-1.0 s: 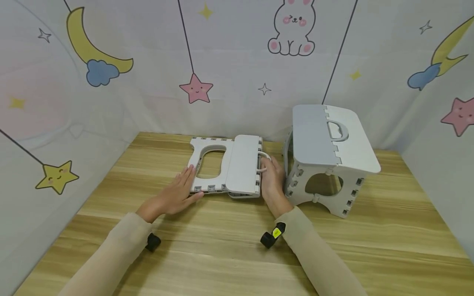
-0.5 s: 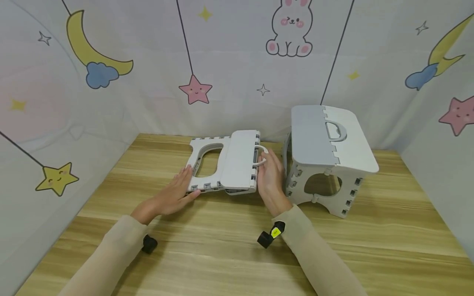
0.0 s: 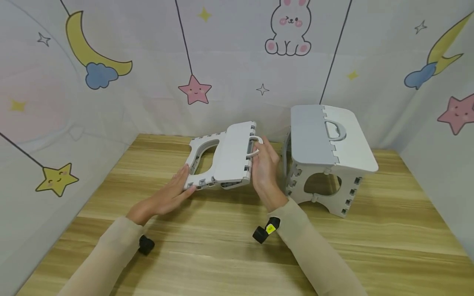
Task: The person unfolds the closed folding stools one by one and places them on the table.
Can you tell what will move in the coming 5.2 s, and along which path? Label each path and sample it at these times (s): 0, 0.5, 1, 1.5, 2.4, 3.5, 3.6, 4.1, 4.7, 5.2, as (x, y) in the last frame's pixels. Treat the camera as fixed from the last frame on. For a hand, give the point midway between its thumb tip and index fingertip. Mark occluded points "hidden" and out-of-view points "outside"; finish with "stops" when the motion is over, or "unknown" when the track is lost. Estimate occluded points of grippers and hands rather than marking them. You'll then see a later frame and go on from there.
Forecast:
white and grey folding stool: (224, 157) (221, 152) (217, 149) (213, 145) (201, 143) (188, 141) (186, 141) (182, 140) (176, 141) (172, 140)
right hand: (256, 140) (250, 131) (242, 124) (234, 117) (217, 105) (196, 96) (194, 95) (187, 92) (176, 89) (167, 86)

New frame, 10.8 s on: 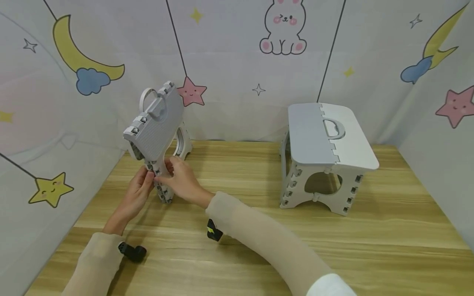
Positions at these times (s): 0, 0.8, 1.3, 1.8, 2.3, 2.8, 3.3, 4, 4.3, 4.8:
white and grey folding stool: (159, 142) (160, 143) (164, 143) (168, 144) (172, 145) (176, 146) (179, 146) (181, 148) stops
right hand: (156, 170) (159, 171) (164, 172) (172, 172) (178, 172) (184, 173) (190, 174) (195, 173) (197, 173) (200, 173)

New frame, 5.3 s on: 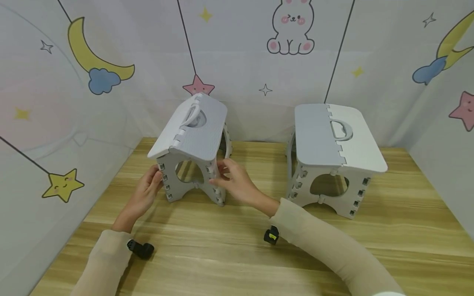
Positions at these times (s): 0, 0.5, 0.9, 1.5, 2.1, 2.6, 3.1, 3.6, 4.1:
left hand: (163, 168) (162, 168) (159, 166) (140, 138) (163, 119) (178, 119) (179, 120) (180, 123) (182, 125)
right hand: (209, 172) (210, 172) (209, 173) (221, 143) (202, 118) (195, 116) (196, 119) (196, 120) (197, 123)

